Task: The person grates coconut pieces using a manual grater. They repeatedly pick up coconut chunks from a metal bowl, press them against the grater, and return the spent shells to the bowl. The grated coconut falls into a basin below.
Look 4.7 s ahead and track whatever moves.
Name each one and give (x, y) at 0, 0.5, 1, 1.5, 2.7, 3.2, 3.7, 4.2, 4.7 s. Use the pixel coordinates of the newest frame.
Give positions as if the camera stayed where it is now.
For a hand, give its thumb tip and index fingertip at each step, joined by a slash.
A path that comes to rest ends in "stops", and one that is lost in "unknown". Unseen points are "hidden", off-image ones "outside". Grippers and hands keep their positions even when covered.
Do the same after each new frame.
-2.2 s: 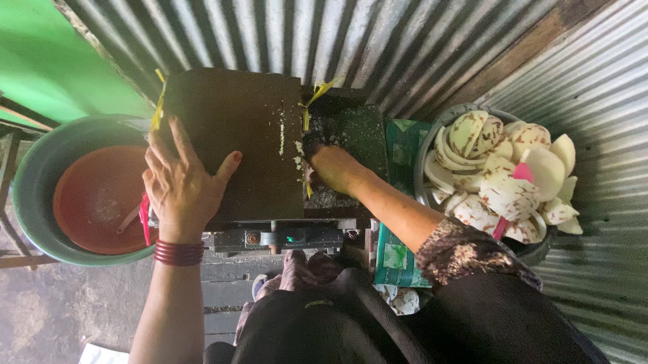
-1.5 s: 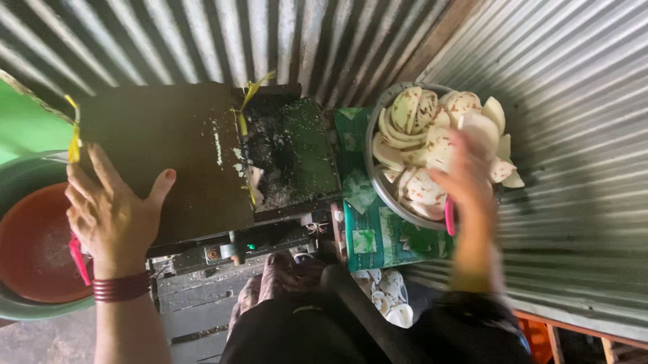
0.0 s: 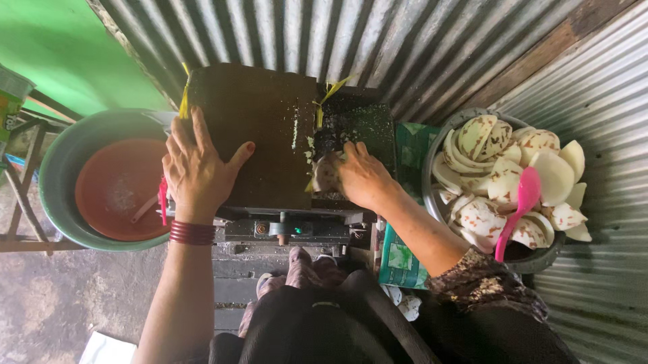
right hand: (349, 183)/(343, 167) (344, 183)/(334, 159) (342, 180)/(342, 170) (339, 178)/(335, 166) (341, 172)/(340, 163) (334, 172)/(331, 163) (340, 178)/(336, 170) (341, 171)/(339, 166) (337, 173)/(332, 164)

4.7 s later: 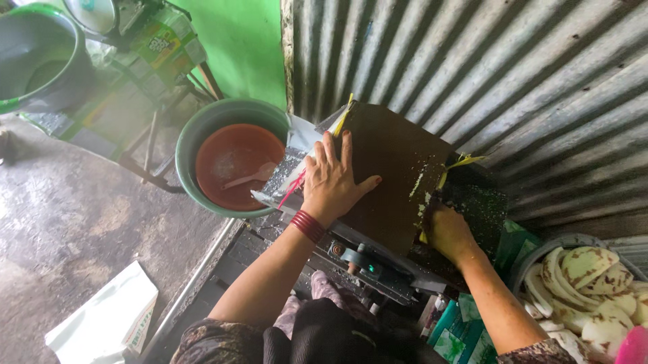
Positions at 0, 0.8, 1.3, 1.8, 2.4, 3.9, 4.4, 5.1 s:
smooth white coconut piece: outside outside outside outside outside (431, 205) stops
right hand: (426, 226)/(425, 216) (425, 230)/(426, 224) (419, 225)/(423, 223) (413, 220)/(418, 217) outside (445, 223)/(437, 197) (446, 226)/(438, 201) (443, 223)/(439, 206)

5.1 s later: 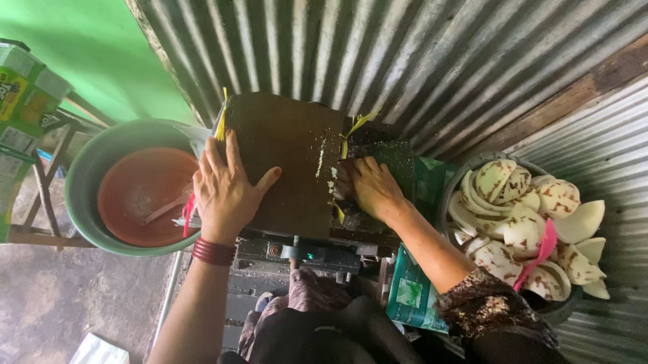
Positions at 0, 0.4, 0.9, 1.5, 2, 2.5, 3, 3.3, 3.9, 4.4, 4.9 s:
lightly speckled coconut chunk: (523, 231) (523, 231) (523, 231) (523, 231) (523, 231) (523, 231) (523, 231) (523, 231) (523, 231) (521, 220) (472, 207)
right hand: (363, 192)/(355, 176) (356, 191)/(347, 174) (361, 193)/(356, 182) (349, 198)/(348, 186) (362, 190)/(353, 186) (344, 195)/(335, 175) (356, 185)/(355, 186) (357, 192)/(355, 192) (357, 174)/(357, 165) (496, 236)/(545, 209) (514, 221)/(549, 195)

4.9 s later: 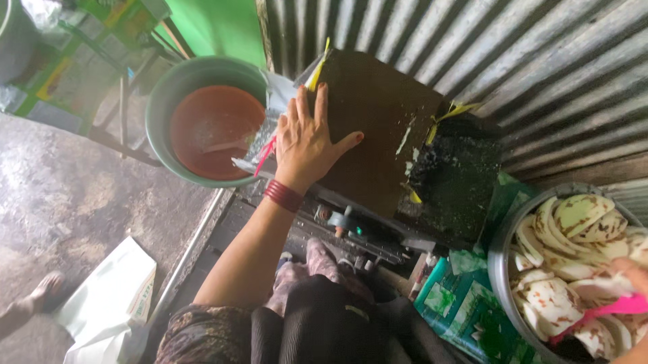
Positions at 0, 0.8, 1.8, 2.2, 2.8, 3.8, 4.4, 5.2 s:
lightly speckled coconut chunk: (539, 233) (435, 169) (420, 164) (411, 166) (409, 171) hidden hidden hidden
right hand: (579, 263)/(633, 247) (425, 195)/(443, 147) (407, 184)/(423, 149) (417, 184)/(420, 172) (417, 186)/(420, 180) (420, 180)/(416, 174) (404, 181)/(406, 173) (403, 190)/(404, 170)

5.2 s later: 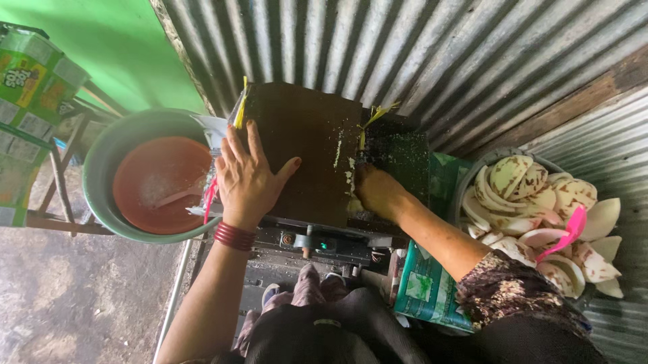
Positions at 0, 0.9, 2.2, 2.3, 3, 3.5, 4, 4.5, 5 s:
rounded speckled coconut chunk: (513, 253) (513, 253) (377, 151) (366, 152) (365, 145) (362, 151) (358, 154) hidden hidden
left hand: (296, 159)/(245, 120) (287, 147)/(235, 111) (292, 156)/(242, 116) stops
right hand: (361, 194)/(357, 175) (553, 265)/(559, 259) (365, 162)/(373, 127) (360, 161)/(363, 136) (370, 160)/(372, 151) (367, 163)/(370, 154) (366, 168)/(370, 156) (370, 168)/(372, 154) (366, 173)/(370, 156)

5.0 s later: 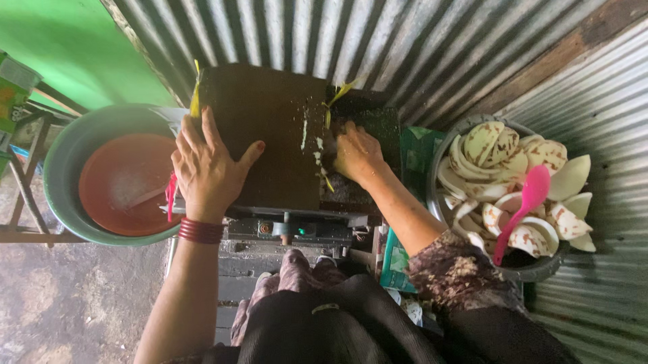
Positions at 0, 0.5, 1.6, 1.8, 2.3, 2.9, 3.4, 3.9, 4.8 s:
right hand: (341, 160)/(344, 142) (340, 162)/(338, 130) (339, 183)/(340, 168) (335, 182)/(338, 169) (337, 187)/(342, 172) (332, 174)/(331, 169) (333, 186)/(339, 182) (343, 180)/(336, 174) (346, 180)/(342, 177)

